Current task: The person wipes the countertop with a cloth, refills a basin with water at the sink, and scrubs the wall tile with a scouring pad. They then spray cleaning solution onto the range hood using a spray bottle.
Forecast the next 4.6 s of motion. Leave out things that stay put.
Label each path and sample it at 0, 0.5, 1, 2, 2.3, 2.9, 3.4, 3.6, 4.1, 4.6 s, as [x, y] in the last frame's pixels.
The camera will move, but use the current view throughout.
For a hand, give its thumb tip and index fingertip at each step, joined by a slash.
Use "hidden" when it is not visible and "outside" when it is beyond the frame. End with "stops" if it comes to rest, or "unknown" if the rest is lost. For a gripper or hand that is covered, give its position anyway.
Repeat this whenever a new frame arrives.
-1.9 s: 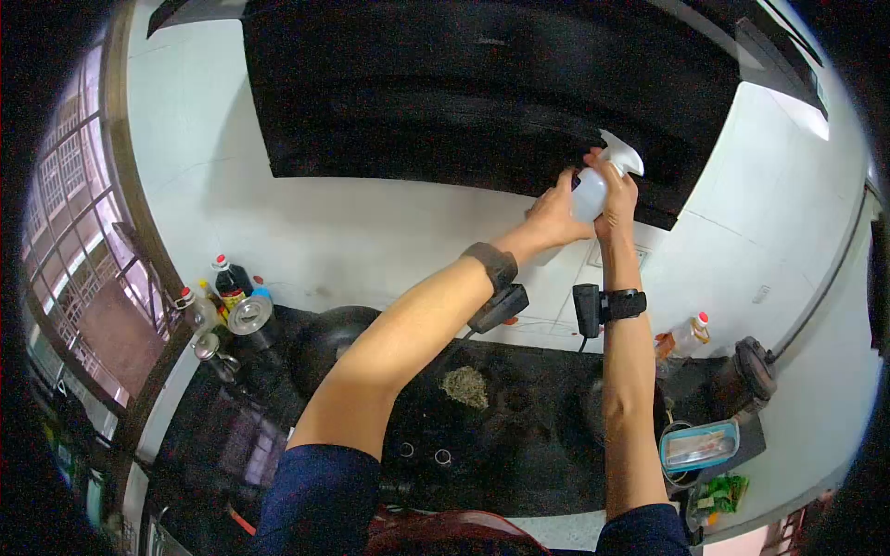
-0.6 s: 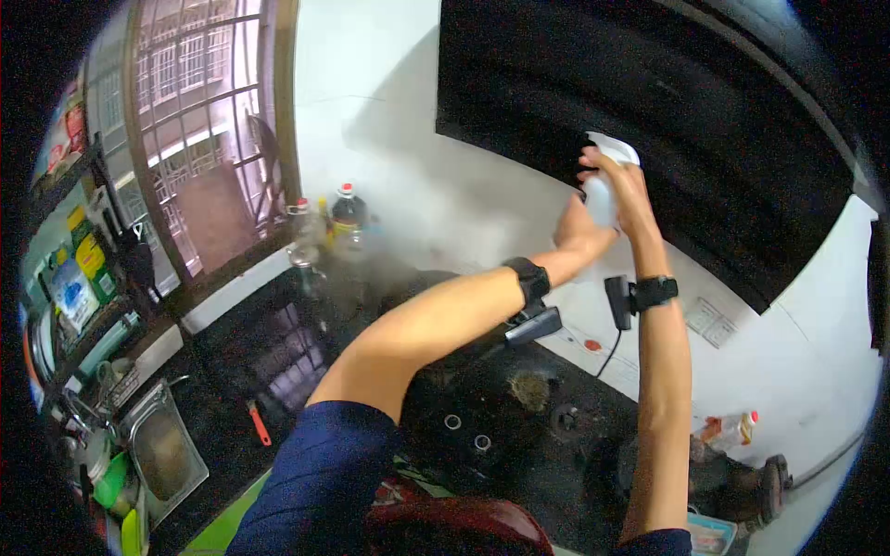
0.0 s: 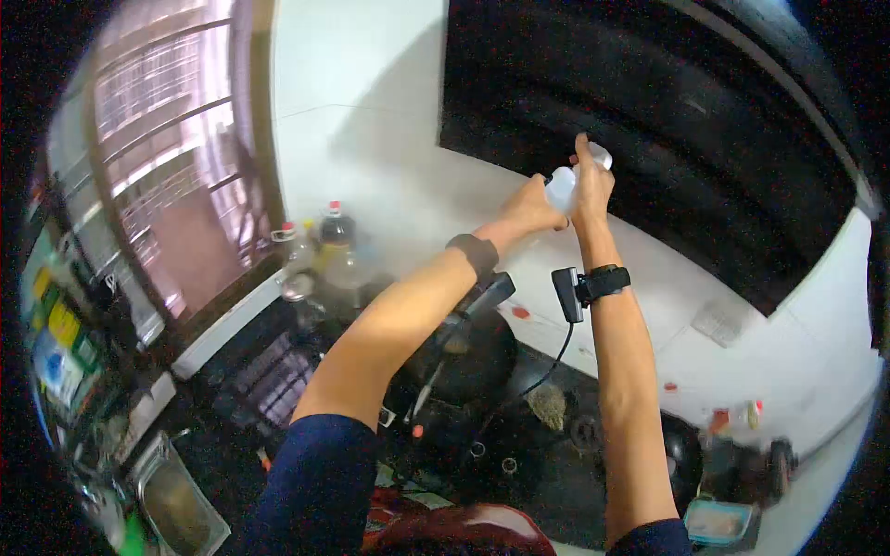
white spray bottle: [562, 186] [779, 305] [805, 244] [533, 69] [585, 115] [849, 203] hidden hidden hidden outside
left hand: [563, 224]/[544, 186] [753, 344]/[752, 289] [779, 283]/[775, 228] [526, 129]/[501, 82] [564, 179]/[549, 119] [813, 273]/[803, 161] unknown
right hand: [580, 136]/[575, 147] [819, 259]/[805, 265] [831, 199]/[826, 193] outside/[549, 9] [593, 30]/[602, 39] unknown

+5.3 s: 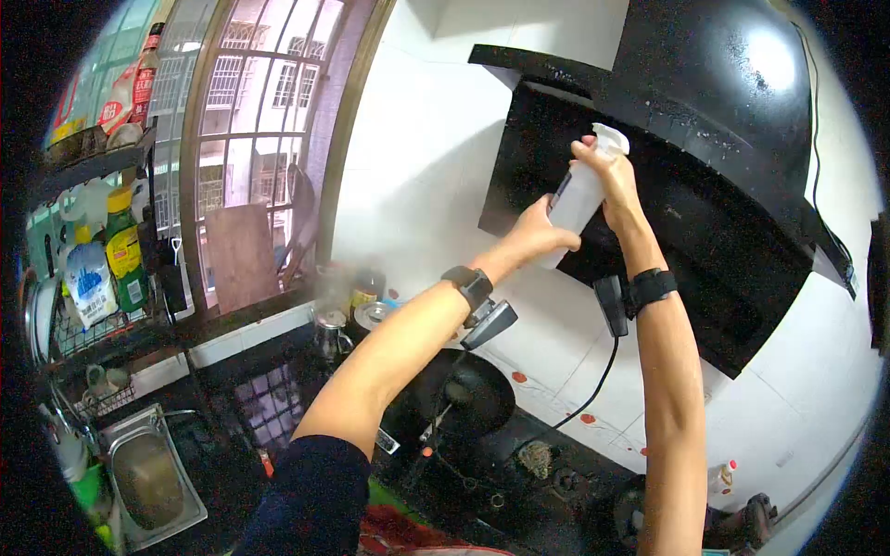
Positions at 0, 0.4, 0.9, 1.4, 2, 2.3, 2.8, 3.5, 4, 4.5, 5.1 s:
white spray bottle: [580, 192] [565, 190] [686, 267] [765, 309] [635, 289] [637, 302] [724, 351] [717, 335] [602, 258] [594, 256] [662, 297]
left hand: [577, 240]/[562, 203] [553, 229]/[548, 195] [663, 296]/[662, 256] [742, 334]/[746, 294] [631, 326]/[616, 293] [625, 334]/[617, 300] [701, 374]/[706, 337] [695, 356]/[699, 322] [588, 286]/[581, 254] [586, 285]/[574, 256] [637, 319]/[641, 288]
right hand: [578, 141]/[585, 137] [580, 152]/[583, 153] [711, 232]/[711, 231] [792, 279]/[791, 280] [642, 250]/[643, 252] [655, 261]/[653, 263] [753, 317]/[748, 320] [745, 304]/[739, 305] [623, 221]/[623, 219] [600, 215]/[603, 217] [690, 270]/[689, 271]

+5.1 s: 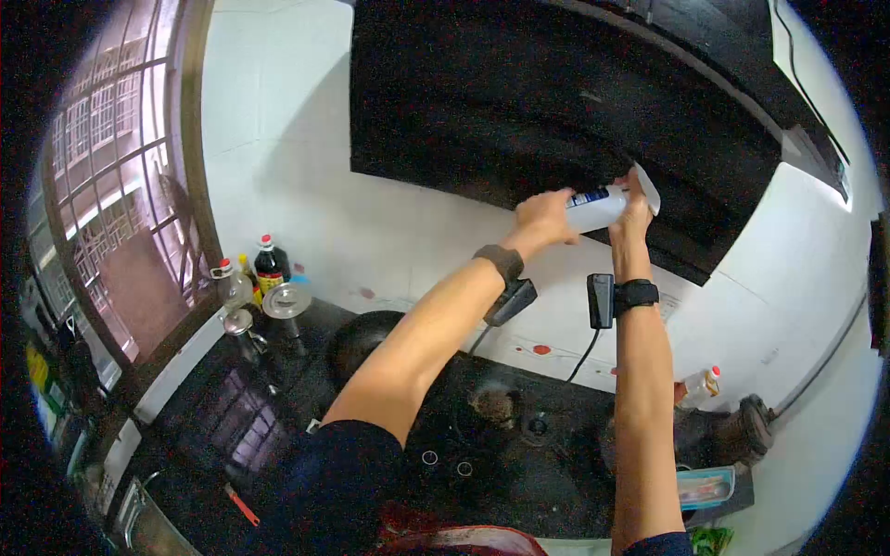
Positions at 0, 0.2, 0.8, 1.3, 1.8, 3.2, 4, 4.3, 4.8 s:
white spray bottle: [599, 206] [640, 231] [533, 252] [610, 295] [600, 370] [119, 454] [116, 455] [115, 457] [124, 464]
left hand: [572, 240]/[568, 198] [614, 263]/[612, 219] [533, 295]/[514, 261] [577, 333]/[580, 287] [572, 425]/[551, 374] [136, 463]/[124, 458] [130, 462]/[117, 463] [130, 460]/[119, 461] [132, 470]/[130, 472]
right hand: [631, 166]/[630, 167] [673, 190]/[667, 188] [531, 197]/[535, 199] [650, 248]/[645, 249] [615, 341]/[592, 316] [283, 531]/[284, 526] outside outside [469, 437]/[471, 436]

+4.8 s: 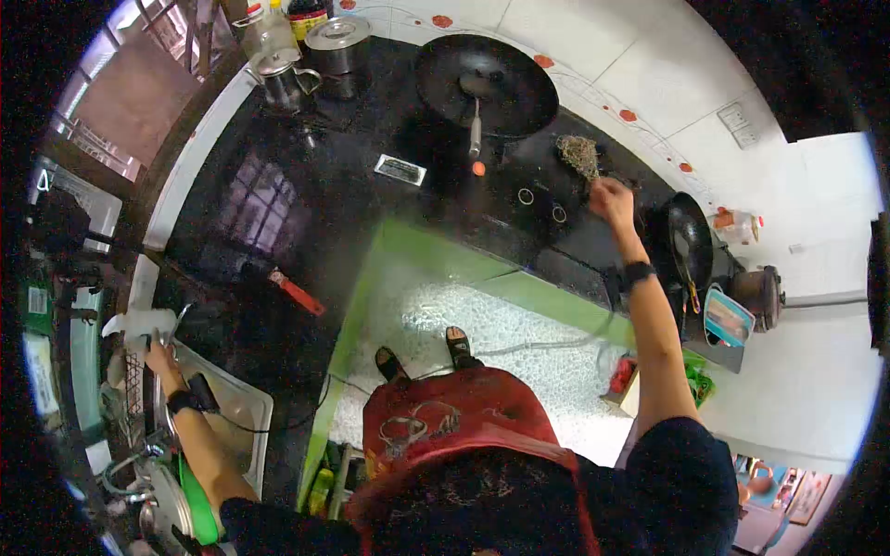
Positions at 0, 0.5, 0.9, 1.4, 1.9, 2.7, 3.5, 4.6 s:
steel wool scouring pad: [578, 156] [565, 141] [636, 131] [168, 334] [147, 315] [128, 296] [347, 319] [583, 291]
left hand: [157, 325]/[155, 329] [290, 460]/[285, 449] [303, 446]/[297, 434] [288, 448]/[288, 436] [326, 460]/[323, 453] [312, 452]/[310, 445] [314, 357]/[316, 348] [305, 314]/[297, 312]
right hand: [592, 179]/[590, 179] [554, 153]/[556, 137] [627, 131]/[628, 125] [177, 319]/[165, 300] [131, 298]/[124, 291] [129, 276]/[123, 280] [370, 313]/[363, 297] [595, 303]/[594, 290]

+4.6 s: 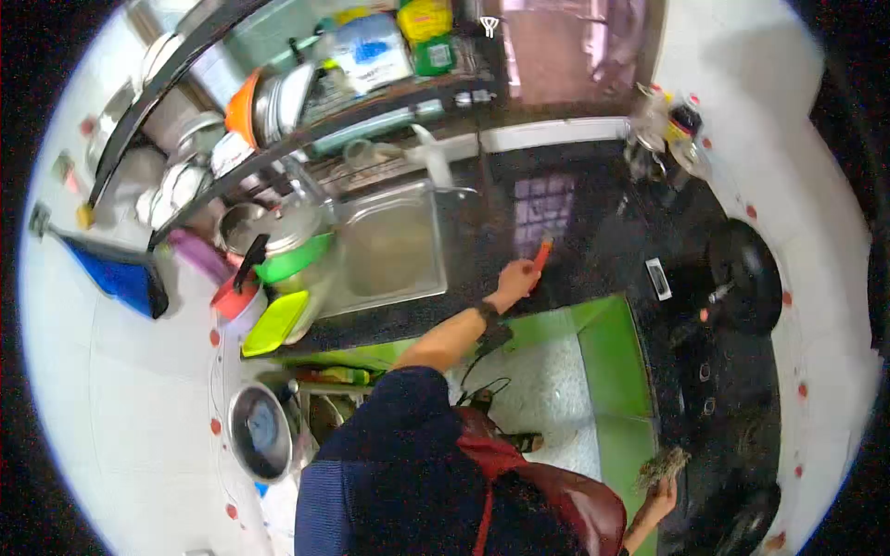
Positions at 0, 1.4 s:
steel wool scouring pad: [665, 466] [606, 526]
left hand: [538, 269]/[533, 265] [367, 100]/[365, 90]
right hand: [664, 477]/[673, 470] [612, 534]/[621, 531]

